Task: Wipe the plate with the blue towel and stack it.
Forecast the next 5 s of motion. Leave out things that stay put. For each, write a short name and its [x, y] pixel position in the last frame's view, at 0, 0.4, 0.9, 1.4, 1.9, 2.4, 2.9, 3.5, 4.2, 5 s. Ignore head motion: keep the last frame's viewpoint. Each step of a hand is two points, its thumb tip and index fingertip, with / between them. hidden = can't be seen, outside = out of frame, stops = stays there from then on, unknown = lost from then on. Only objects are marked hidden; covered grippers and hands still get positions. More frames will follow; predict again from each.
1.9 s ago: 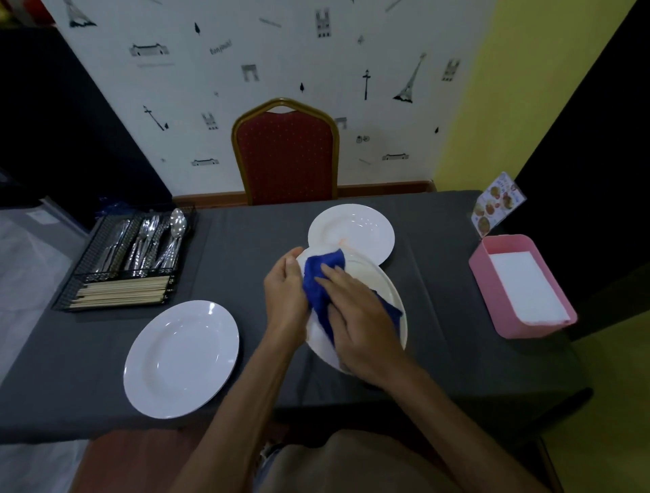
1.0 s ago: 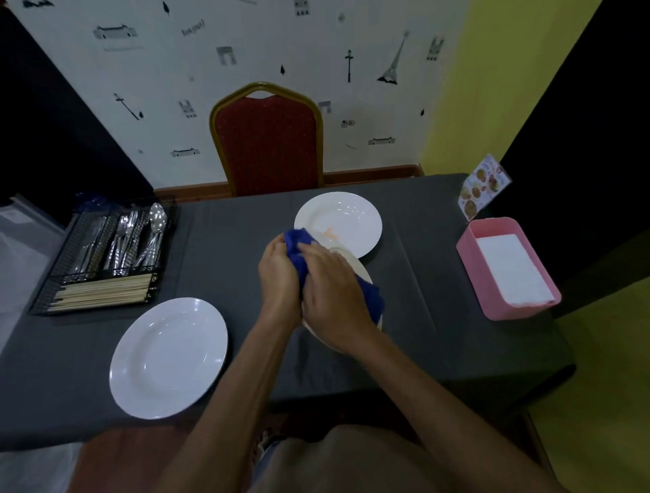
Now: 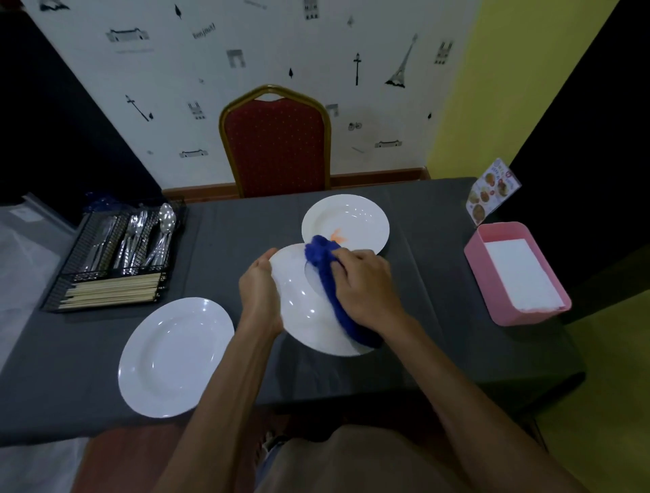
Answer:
blue towel: [333, 290] [315, 258] [369, 294] [332, 273] [362, 278] [294, 281] [335, 268] [222, 288] [260, 309] [239, 338]
white plate: [322, 299] [350, 301] [328, 304] [346, 282] [335, 296] [318, 274] [276, 283] [211, 272] [216, 281] [184, 323]
left hand: [284, 266]/[285, 259] [294, 250]/[310, 247] [285, 260]/[290, 255] [295, 243]/[303, 237] [286, 253]/[292, 243] [261, 236]/[268, 220] [218, 228]/[235, 216] [202, 231]/[234, 258] [150, 251]/[178, 243] [101, 302]/[116, 284]
right hand: [339, 261]/[332, 269] [311, 283]/[302, 270] [370, 265]/[374, 260] [327, 293]/[318, 268] [362, 245]/[354, 243] [298, 284]/[298, 250] [321, 241]/[318, 252] [222, 264]/[220, 262] [261, 287]/[263, 282] [250, 295]/[252, 301]

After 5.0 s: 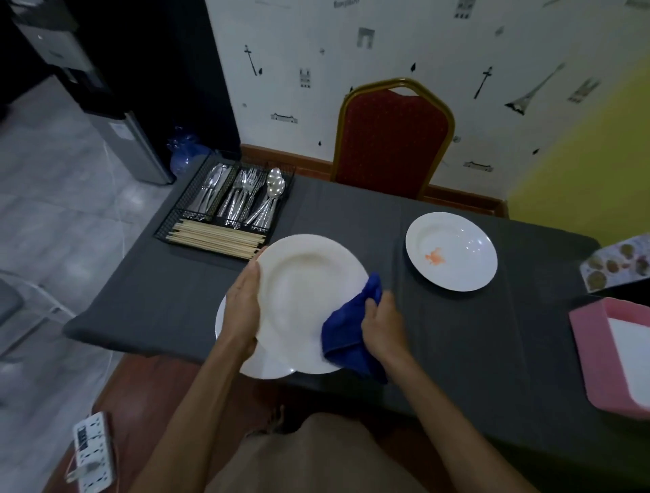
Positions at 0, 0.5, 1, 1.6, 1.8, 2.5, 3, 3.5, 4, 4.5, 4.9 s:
blue towel: [350, 332] [313, 339] [314, 336] [357, 329] [387, 336] [486, 353] [511, 335] [472, 290] [462, 331] [459, 332] [472, 338]
white plate: [310, 303] [275, 320] stops
white plate: [452, 251] [452, 251] [452, 251] [452, 251] [452, 251] [450, 251] [453, 267] [476, 315] [467, 312] [463, 297] [457, 297]
left hand: [254, 261]/[269, 248] [222, 304]/[227, 306] [220, 305]/[219, 307] [303, 293]/[309, 286] [353, 301]/[361, 297] [431, 264]/[420, 274] [422, 264]/[421, 264] [438, 264]/[444, 252] [424, 260]/[435, 253] [417, 260]/[429, 251] [420, 250]/[431, 245]
right hand: [372, 296]/[370, 301] [329, 307]/[327, 305] [331, 300]/[331, 304] [377, 298]/[376, 307] [406, 304]/[404, 314] [503, 318]/[493, 324] [530, 297]/[531, 300] [471, 296]/[468, 285] [472, 362]/[450, 341] [460, 347]/[454, 344] [478, 327]/[476, 328]

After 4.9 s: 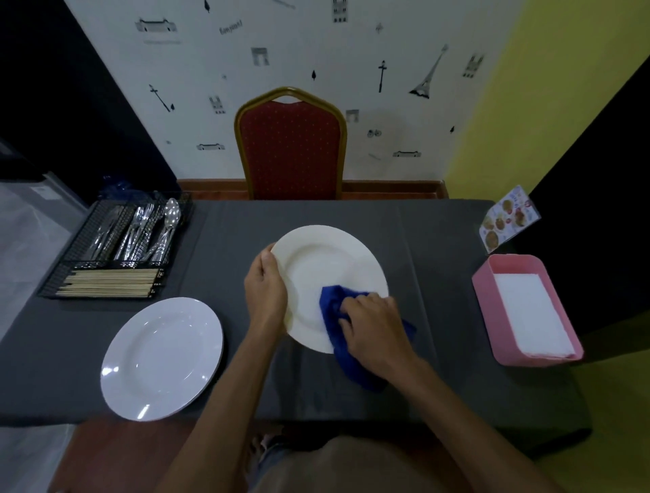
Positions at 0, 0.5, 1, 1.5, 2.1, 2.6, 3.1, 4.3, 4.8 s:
blue towel: [340, 327] [353, 339] [357, 324] [363, 299] [365, 301] [349, 273] [339, 280] [347, 285] [363, 290]
white plate: [328, 289] [334, 296] [329, 293] [335, 297] [339, 291] [340, 282] [359, 296] [328, 338] [328, 313]
left hand: [265, 252]/[281, 244] [273, 255]/[286, 245] [268, 253]/[285, 245] [281, 244]/[299, 240] [286, 236]/[306, 243] [282, 230]/[303, 247] [290, 244]/[310, 266] [297, 250]/[317, 258] [284, 244]/[275, 268]
right hand: [343, 315]/[345, 316] [362, 316]/[359, 309] [366, 301]/[359, 300] [370, 285]/[363, 280] [375, 286]/[368, 281] [351, 265]/[353, 256] [339, 271]/[335, 265] [338, 286]/[339, 256] [354, 271]/[357, 261]

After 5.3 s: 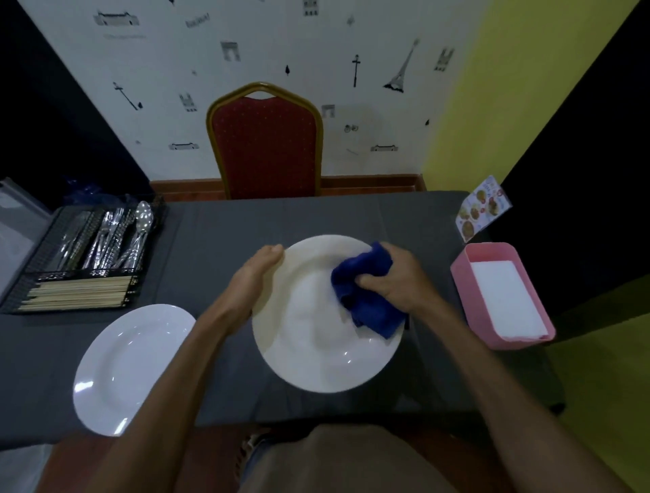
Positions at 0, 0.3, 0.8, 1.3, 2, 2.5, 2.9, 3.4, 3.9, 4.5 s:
blue towel: [367, 292] [348, 282] [382, 279] [381, 272] [367, 285] [376, 283] [357, 294] [378, 303] [371, 285] [334, 292]
white plate: [328, 313] [331, 321] [352, 309] [347, 287] [355, 326] [342, 277] [339, 333] [343, 307] [329, 295] [315, 278]
left hand: [281, 245]/[292, 264] [331, 252]/[337, 241] [303, 237]/[329, 255] [299, 226]/[305, 211] [343, 241]/[358, 257] [276, 237]/[284, 238] [334, 253]/[344, 262] [291, 257]/[304, 258] [296, 234]/[302, 237] [305, 238]/[315, 261]
right hand: [356, 281]/[361, 258] [342, 280]/[347, 260] [372, 268]/[379, 246] [376, 256]/[389, 241] [355, 277]/[363, 259] [374, 268]/[385, 265] [346, 285]/[354, 267] [373, 288]/[386, 282] [368, 272]/[375, 259] [324, 310]/[337, 288]

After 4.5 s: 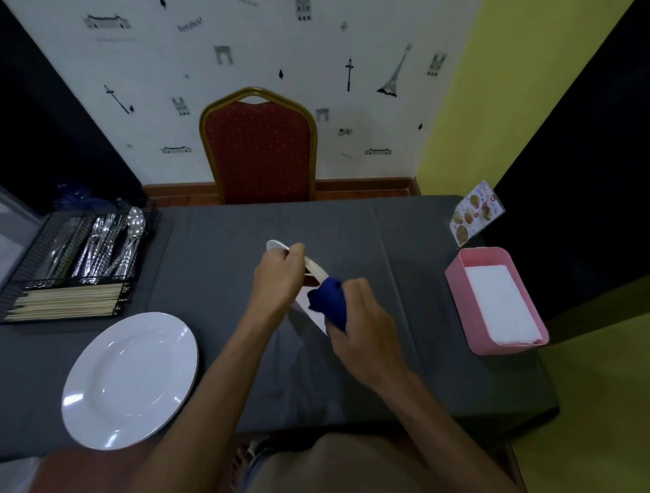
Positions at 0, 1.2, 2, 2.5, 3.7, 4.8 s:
blue towel: [329, 301] [309, 268] [334, 293] [322, 295] [309, 244] [342, 273]
white plate: [310, 287] [332, 297] [306, 299] [326, 290] [332, 306] [331, 312]
left hand: [299, 245]/[310, 268] [264, 257]/[280, 248] [250, 259]/[258, 252] [264, 246]/[276, 235] [276, 243]/[299, 236] [280, 255]/[295, 242]
right hand: [320, 318]/[333, 297] [295, 303]/[287, 271] [342, 278]/[335, 273] [328, 285]/[320, 272] [304, 256]/[296, 257] [332, 230]/[329, 237]

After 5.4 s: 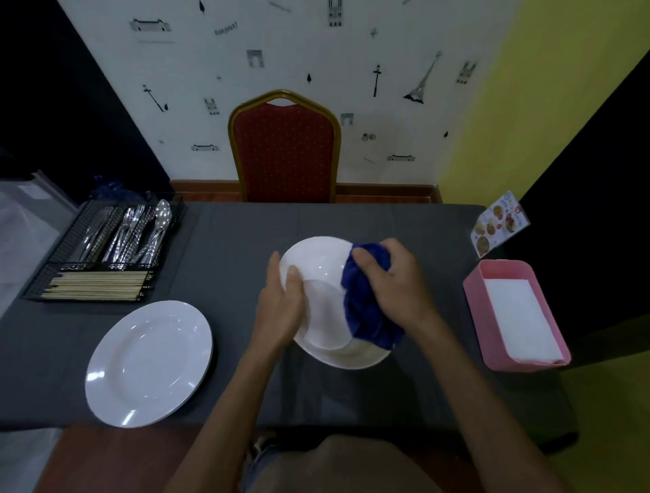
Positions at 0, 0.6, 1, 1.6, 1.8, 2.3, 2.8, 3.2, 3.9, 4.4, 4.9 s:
blue towel: [368, 297] [303, 332] [317, 320] [294, 311] [268, 337] [203, 360] [184, 369] [182, 363] [227, 343] [309, 355] [296, 370]
white plate: [336, 302] [332, 304] [306, 291] [273, 327] [224, 329] [164, 352] [151, 359] stops
left hand: [292, 265]/[274, 250] [296, 260]/[306, 253] [255, 251]/[270, 251] [192, 283]/[225, 292] [132, 296]/[166, 301] [80, 341]/[95, 340] [77, 351]/[87, 345] [85, 354]/[95, 349] [211, 336]/[219, 319] [292, 341]/[291, 338] [252, 331]/[256, 325]
right hand: [358, 247]/[365, 260] [297, 285]/[293, 286] [311, 316]/[305, 295] [295, 276]/[300, 262] [278, 297]/[283, 300] [214, 322]/[220, 326] [194, 329]/[206, 330] [196, 326]/[200, 329] [237, 311]/[241, 317] [318, 336]/[328, 336] [280, 313]/[286, 304]

